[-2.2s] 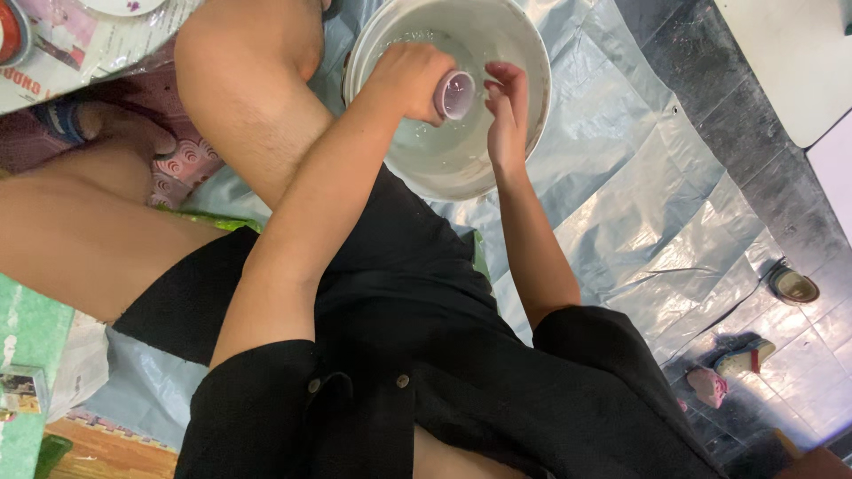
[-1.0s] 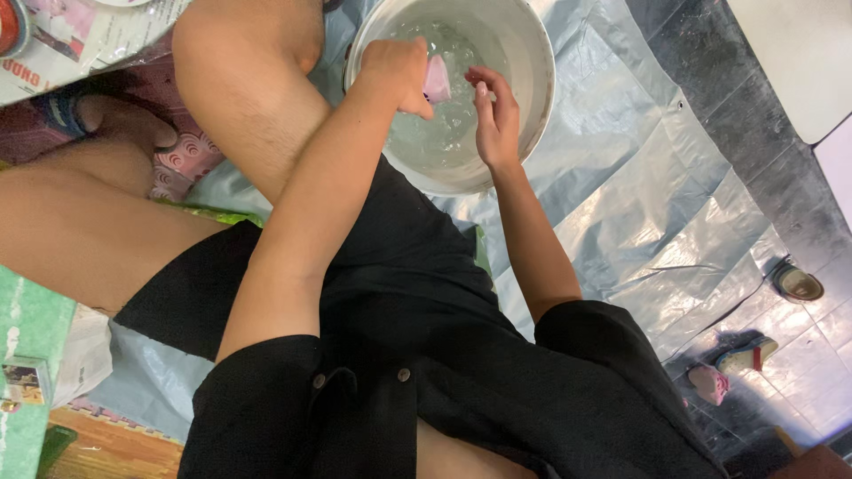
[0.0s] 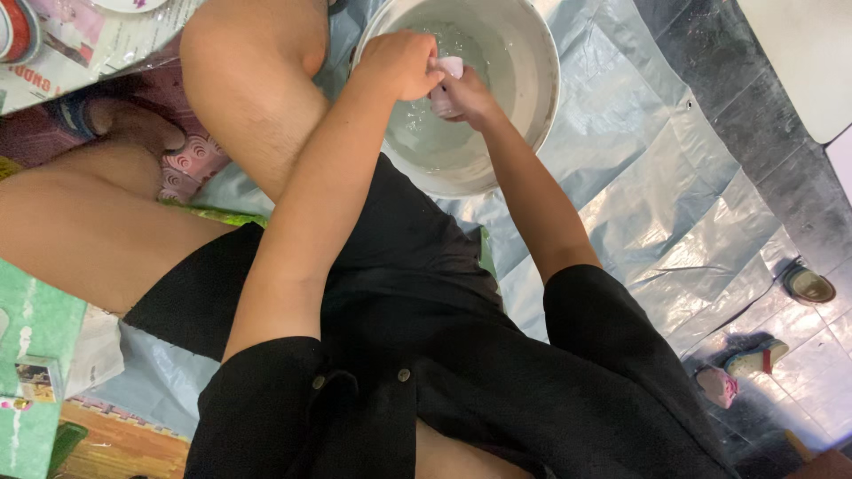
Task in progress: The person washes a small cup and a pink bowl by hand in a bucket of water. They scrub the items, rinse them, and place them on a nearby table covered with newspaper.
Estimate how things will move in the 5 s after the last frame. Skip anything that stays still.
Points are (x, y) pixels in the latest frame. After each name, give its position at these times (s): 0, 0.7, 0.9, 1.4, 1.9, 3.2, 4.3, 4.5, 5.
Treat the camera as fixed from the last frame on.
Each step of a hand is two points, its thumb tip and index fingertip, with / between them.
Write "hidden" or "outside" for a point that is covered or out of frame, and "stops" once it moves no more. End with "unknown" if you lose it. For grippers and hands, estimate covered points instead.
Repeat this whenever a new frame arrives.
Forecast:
small pale pink cup: (446, 85) (433, 98) (436, 91) (433, 82) (428, 112) (456, 67) (447, 86) (447, 97) (445, 82)
left hand: (435, 79)/(427, 58) (433, 67)/(432, 52) (433, 69)/(430, 51) (415, 47)/(420, 5) (421, 40)/(417, 11) (440, 104)/(452, 53) (423, 101)/(441, 75) (421, 121)/(434, 93) (429, 112)/(424, 53)
right hand: (438, 66)/(438, 75) (420, 109)/(449, 90) (425, 112)/(448, 86) (432, 79)/(437, 54) (430, 83)/(427, 100) (455, 99)/(467, 71) (508, 65)/(433, 68) (446, 129)/(437, 106) (485, 68)/(457, 74)

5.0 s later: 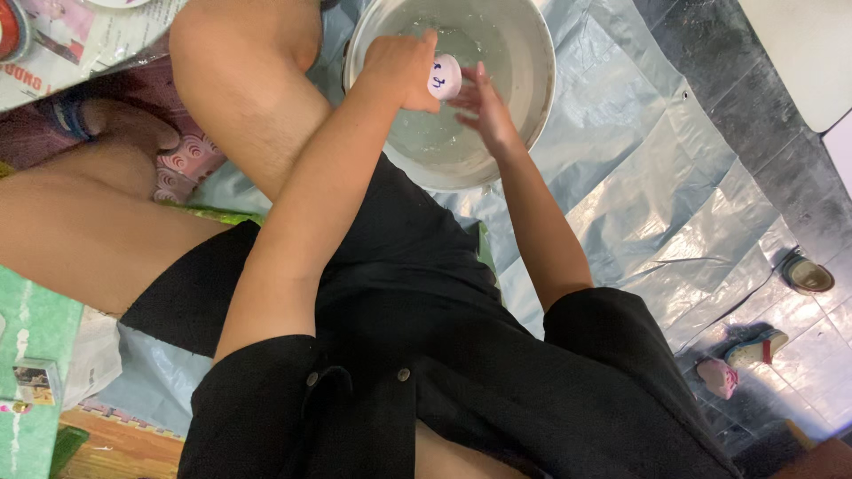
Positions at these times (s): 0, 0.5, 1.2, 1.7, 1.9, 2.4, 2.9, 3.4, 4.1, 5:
small pale pink cup: (442, 77) (448, 68) (435, 79) (437, 93) (432, 88) (423, 95) (423, 108) (428, 88) (447, 82) (435, 138)
left hand: (427, 108)/(421, 49) (459, 46)/(435, 45) (445, 43)/(438, 18) (441, 52)/(433, 26) (440, 50)/(431, 26) (436, 49)/(429, 25) (439, 47)/(432, 22) (435, 49)/(428, 25) (440, 28)/(427, 19) (436, 46)/(427, 29)
right hand: (482, 63)/(455, 70) (455, 37)/(435, 47) (414, 95)/(429, 57) (428, 115)/(437, 73) (421, 112)/(429, 70) (434, 57)/(408, 66) (416, 79)/(409, 84) (418, 109)/(437, 72) (472, 52)/(438, 52) (420, 129)/(441, 102)

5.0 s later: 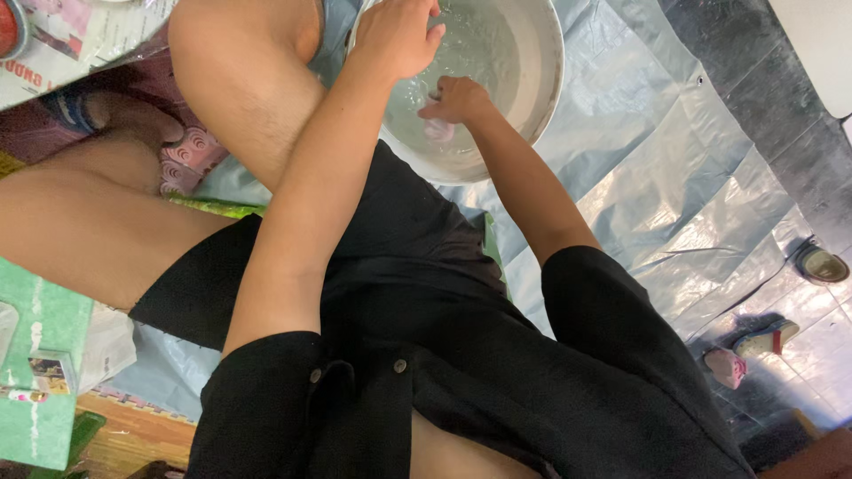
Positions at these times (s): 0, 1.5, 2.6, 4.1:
small pale pink cup: (438, 126) (463, 50) (427, 74) (451, 72)
left hand: (438, 31)/(429, 13) (434, 69)/(449, 36) (404, 94)/(400, 74) (441, 94)/(425, 74)
right hand: (423, 117)/(444, 89) (476, 39)/(454, 45) (503, 53)/(484, 50) (478, 66)/(480, 25)

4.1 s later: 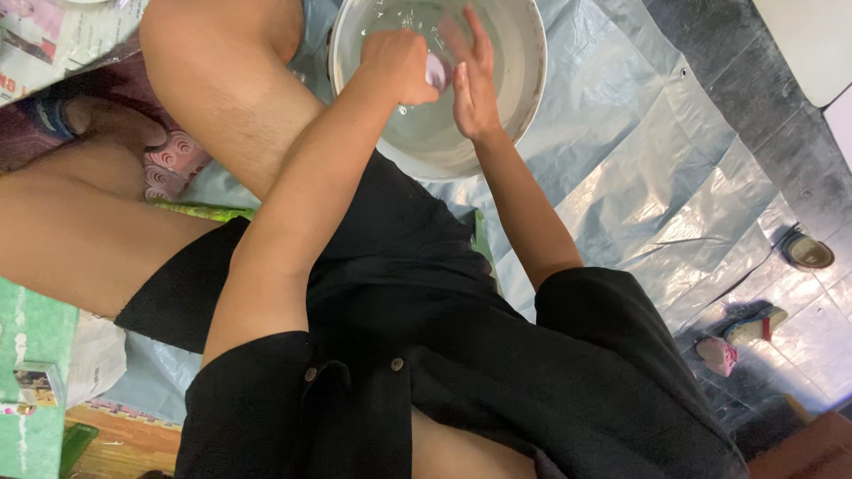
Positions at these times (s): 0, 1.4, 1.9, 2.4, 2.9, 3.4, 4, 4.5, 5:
small pale pink cup: (434, 73) (439, 70) (454, 68) (429, 2) (145, 141) outside outside outside outside
left hand: (424, 95)/(407, 75) (432, 52)/(442, 37) (442, 53)/(457, 36) (429, 40)/outside (232, 165)/(121, 98) outside outside outside outside
right hand: (460, 67)/(460, 26) (489, 50)/(485, 18) (491, 51)/(486, 20) (471, 76)/(508, 27) (371, 86)/(391, 1) (54, 311)/outside (81, 310)/outside (62, 309)/outside (63, 302)/outside

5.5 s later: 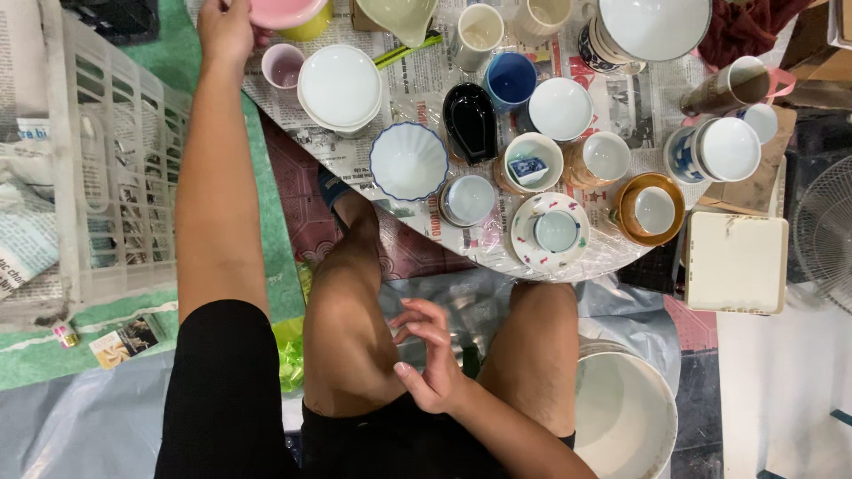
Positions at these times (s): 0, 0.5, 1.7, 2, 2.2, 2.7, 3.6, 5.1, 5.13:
shallow pink bowl: (282, 8) (329, 35) (630, 474) (587, 416) (578, 404) (586, 418) (619, 441) (589, 415) (585, 412)
left hand: outside/(249, 3) (285, 47)/(284, 34) (657, 457)/(667, 442) (609, 413)/(613, 400) (604, 409)/(606, 398) (596, 403)/(596, 377) (641, 420)/(625, 402) (632, 404)/(617, 389) (633, 404)/(621, 388)
right hand: (398, 363)/(411, 325) (407, 356)/(425, 313) (625, 466)/(631, 449) (582, 397)/(591, 392) (572, 386)/(569, 377) (611, 418)/(593, 407) (598, 441)/(636, 438) (596, 409)/(596, 400) (591, 406)/(591, 397)

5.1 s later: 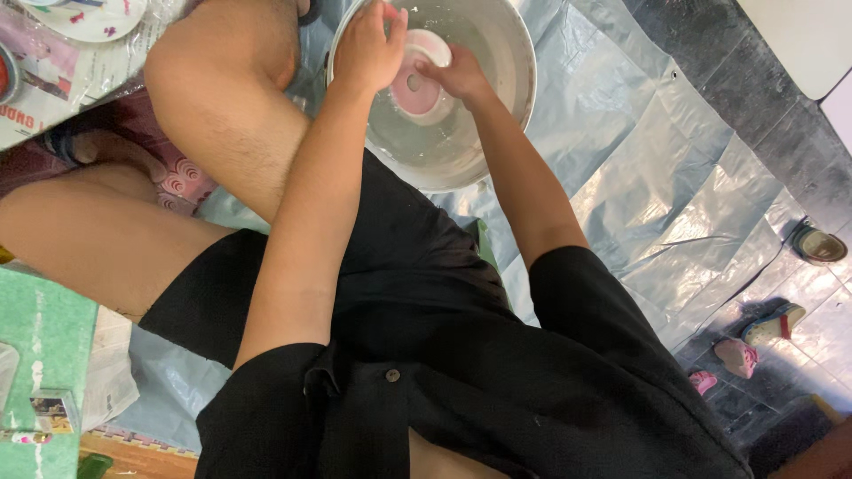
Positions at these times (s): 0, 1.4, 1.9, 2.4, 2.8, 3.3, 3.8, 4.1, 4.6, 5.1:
shallow pink bowl: (421, 79) (432, 81) (436, 74) (434, 83) (424, 66) (419, 78) (425, 71) (434, 61) stops
left hand: (401, 13)/(387, 14) (415, 47)/(406, 38) (418, 40)/(405, 14) (410, 68)/(408, 31) (404, 34)/outside (409, 45)/(415, 15) (403, 46)/(384, 26) (411, 26)/(392, 25) (407, 25)/(392, 16) (417, 15)/(405, 13)
right hand: (417, 65)/(426, 54) (413, 112)/(437, 47) (414, 110)/(431, 51) (445, 64)/(462, 50) (429, 44)/(439, 34) (426, 56)/(434, 57) (446, 49)/(445, 48) (481, 47)/(455, 39) (463, 46)/(442, 42) (429, 61)/(410, 66)

